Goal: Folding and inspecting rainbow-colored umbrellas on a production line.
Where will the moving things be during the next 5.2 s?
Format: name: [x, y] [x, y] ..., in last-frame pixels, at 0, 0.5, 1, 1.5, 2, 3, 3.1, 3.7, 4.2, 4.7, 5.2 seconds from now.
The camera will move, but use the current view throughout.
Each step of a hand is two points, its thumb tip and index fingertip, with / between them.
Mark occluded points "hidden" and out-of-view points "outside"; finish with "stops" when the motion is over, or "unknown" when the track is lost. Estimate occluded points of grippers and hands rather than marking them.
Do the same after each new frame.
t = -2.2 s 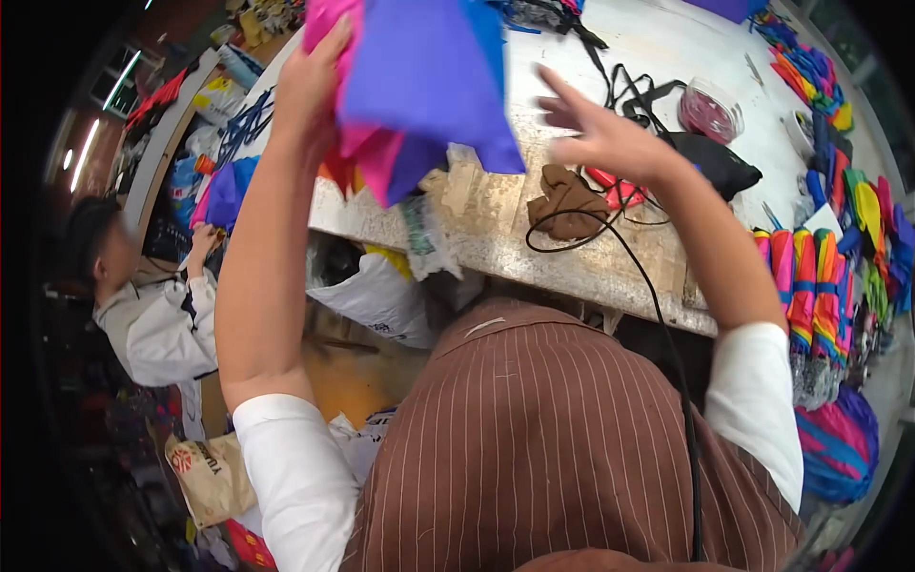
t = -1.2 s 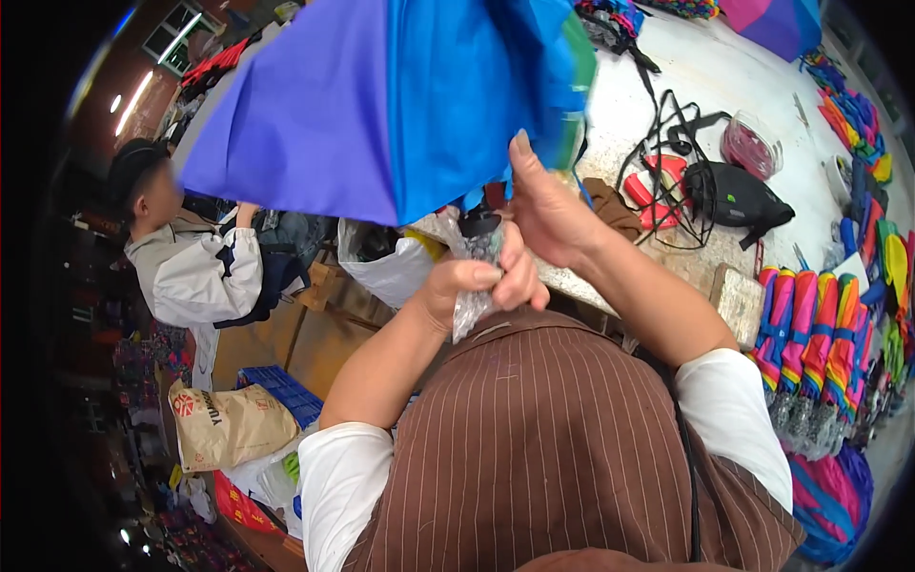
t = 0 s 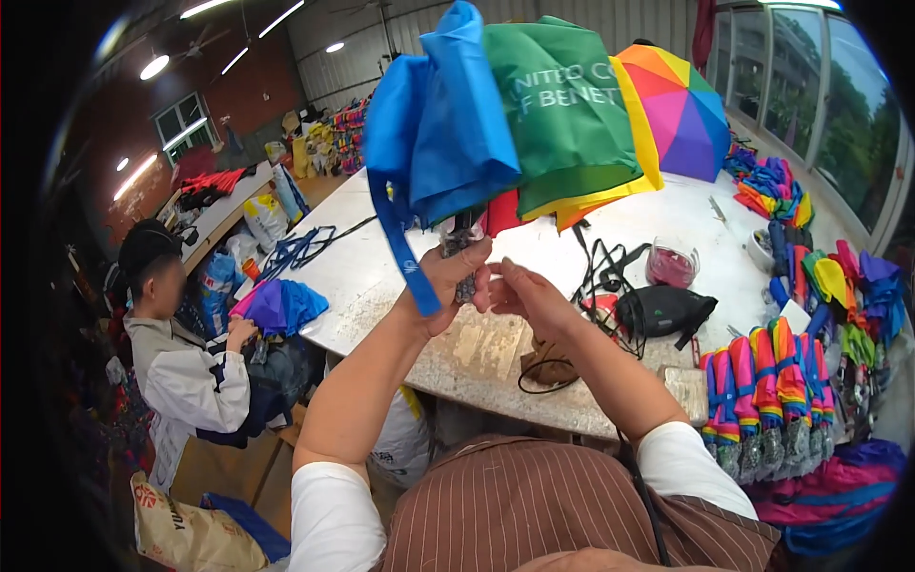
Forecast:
rainbow folding umbrella: [493, 136] [450, 190] [467, 137] [555, 111] [643, 91] [435, 231] [433, 239] [379, 324] [393, 328] [452, 310] [478, 322]
left hand: [487, 247]/[485, 262] [443, 279]/[443, 285] [474, 267]/[471, 287] [501, 314]/[493, 333] [523, 388]/[509, 391] [413, 303]/[393, 284] [413, 313]/[399, 295] [373, 338]/[375, 322] [376, 312]/[378, 296] [416, 290]/[399, 258] [408, 356]/[412, 339]
right hand: [510, 259]/[486, 265] [531, 343]/[529, 348] [520, 348]/[515, 348] [535, 299]/[529, 295] [641, 66]/[632, 75] [418, 295]/[401, 312] [420, 299]/[407, 318] [443, 351]/[428, 373] [512, 339]/[472, 362] [466, 383]/[448, 352] [517, 395]/[482, 401]

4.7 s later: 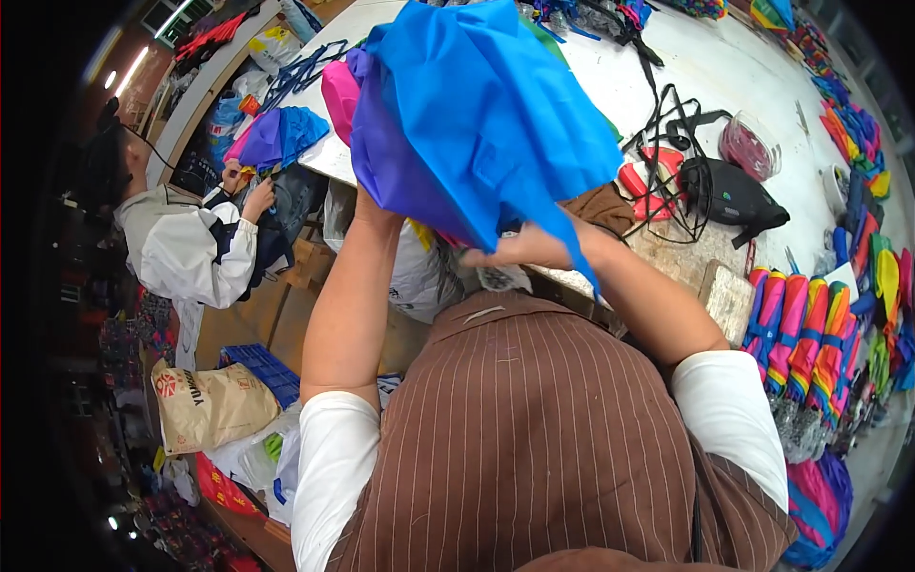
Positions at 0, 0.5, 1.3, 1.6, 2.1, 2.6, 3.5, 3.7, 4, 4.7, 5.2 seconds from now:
rainbow folding umbrella: [472, 143] [510, 161] [457, 227] [503, 190] [465, 198] [463, 226] [488, 250] [464, 261] [502, 250] [476, 229] [385, 185]
left hand: [418, 114]/[395, 68] [404, 207]/[413, 180] [367, 276]/[347, 235] [236, 308]/[270, 252] [325, 333]/[335, 239] [201, 326]/[269, 243] [256, 210]/[292, 181] [390, 244]/[418, 236] [291, 211]/[340, 231] [223, 173]/[294, 127] [323, 205]/[368, 180]
right hand: [482, 250]/[462, 200] [548, 265]/[502, 264] [530, 252]/[505, 247] [537, 251]/[524, 223] [553, 202]/[545, 180] [486, 222]/[465, 173] [545, 218]/[546, 202] [547, 222]/[548, 206] [555, 211]/[554, 193] [550, 193]/[548, 176] [497, 200]/[483, 179]

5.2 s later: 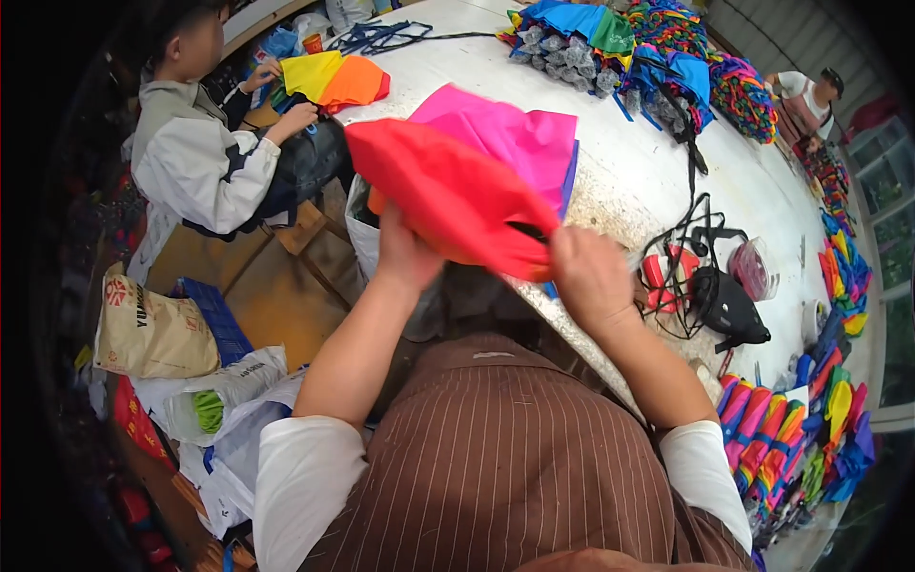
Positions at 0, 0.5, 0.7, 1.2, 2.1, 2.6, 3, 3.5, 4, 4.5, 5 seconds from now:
rainbow folding umbrella: [472, 193] [481, 209] [476, 229] [473, 325] [499, 382] [517, 354] [537, 237] [553, 295] [532, 315] [548, 322] [546, 257]
left hand: [399, 182]/[451, 179] [342, 160]/[412, 120] [397, 181]/[418, 122] [456, 366]/[446, 325] [473, 448]/[487, 441] [516, 393]/[523, 364] [559, 154]/[529, 105] [583, 276]/[574, 167] [529, 305]/[531, 244] [526, 320]/[512, 252] [584, 189]/[530, 32]
right hand: [568, 254]/[565, 229] [525, 331]/[490, 331] [544, 286]/[535, 285] [590, 342]/[591, 327] [561, 414]/[562, 399] [563, 344]/[565, 330] [536, 232]/[492, 184] [553, 349]/[499, 283] [560, 283]/[569, 271] [718, 272]/[719, 236] [537, 331]/[499, 254]

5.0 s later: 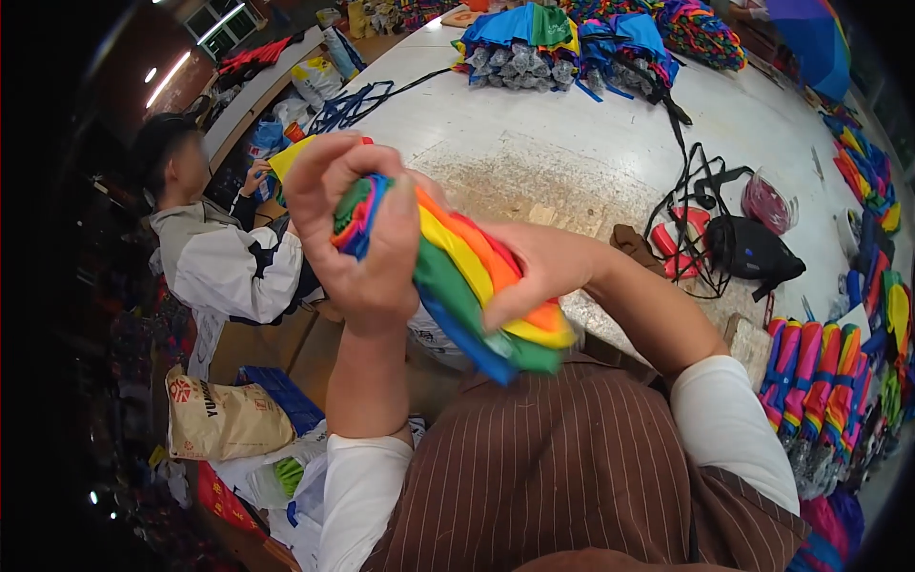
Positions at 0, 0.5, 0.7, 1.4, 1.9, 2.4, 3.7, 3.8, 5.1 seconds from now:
rainbow folding umbrella: [457, 279] [511, 287] [493, 259] [463, 262] [528, 271] [507, 282] [486, 274] [485, 276] [487, 302]
left hand: [430, 226]/[343, 141] [451, 177]/[404, 106] [453, 165]/[405, 110] [457, 235]/[445, 202] [416, 200]/[455, 191] [450, 205]/[461, 208] [440, 197]/[448, 197] [437, 198]/[446, 197] [416, 238]/[444, 239]
right hand: [493, 337]/[454, 282] [518, 338]/[485, 299] [505, 312]/[482, 271] [522, 261]/[521, 259] [518, 294]/[512, 301] [537, 276]/[526, 259] [515, 307]/[527, 298] [517, 308]/[529, 300] [539, 333]/[535, 331]

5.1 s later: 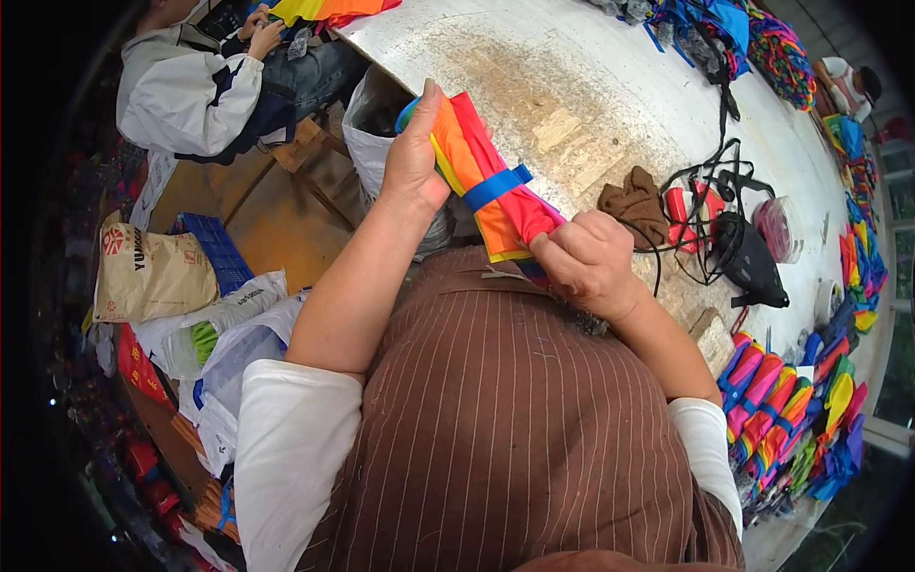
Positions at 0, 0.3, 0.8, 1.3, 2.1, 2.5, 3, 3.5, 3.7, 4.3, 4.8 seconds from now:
rainbow folding umbrella: [493, 189] [502, 208] [586, 252] [544, 250] [611, 230] [576, 131] [843, 381] [776, 445] [785, 439] hidden hidden
rainbow folding umbrella: hidden hidden hidden hidden [705, 19] [705, 19] [705, 19] [705, 19] [705, 19] [705, 19] [676, 34]
left hand: [430, 84]/[462, 99] [412, 92]/[460, 83] [611, 223]/[596, 143] [544, 208]/[543, 147] [686, 251]/[693, 124] outside [486, 32]/[496, 42] [488, 103]/[495, 109] [461, 118]/[468, 124] [484, 137]/[478, 124] [500, 136]/[499, 112]
right hand: [544, 249]/[544, 246] [595, 272]/[601, 271] [614, 220]/[634, 219] [571, 221]/[592, 230] [606, 337]/[549, 295] [538, 188]/[566, 113] [834, 370]/[849, 371] [787, 437]/[792, 439] [809, 409]/[811, 416] [686, 101]/[696, 97] [664, 36]/[683, 46]

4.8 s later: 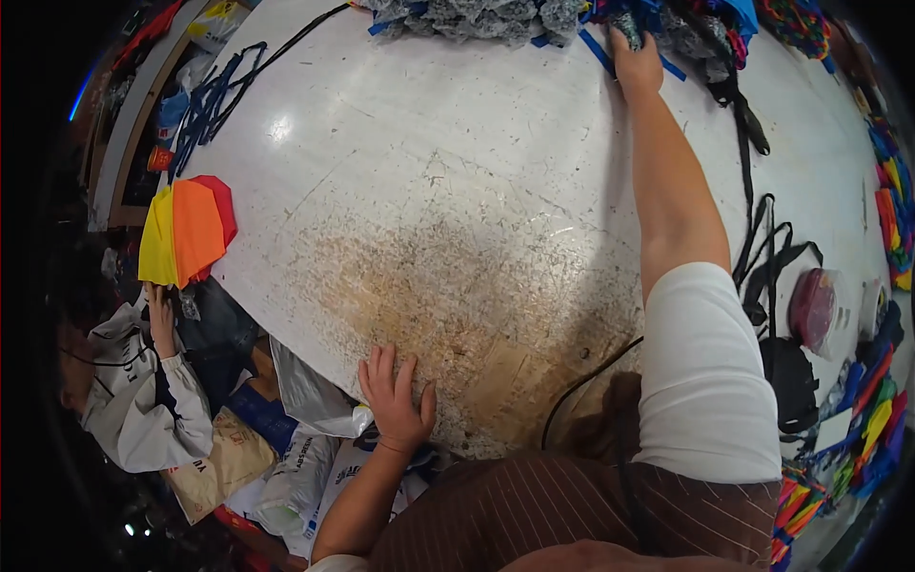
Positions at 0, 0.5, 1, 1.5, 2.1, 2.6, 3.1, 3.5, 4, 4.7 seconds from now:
rainbow folding umbrella: [626, 14] [623, 76] [347, 514] [436, 522] [631, 552] outside hidden hidden hidden hidden
left hand: [428, 385]/[411, 358] [426, 386]/[410, 358] [434, 529]/[459, 500] [467, 546]/[449, 520] [452, 540]/[413, 514] outside outside outside outside outside
right hand: [612, 35]/[645, 35] [582, 132]/[580, 158] [438, 555]/[425, 530] outside/[487, 533] outside outside outside outside/[729, 560] unknown

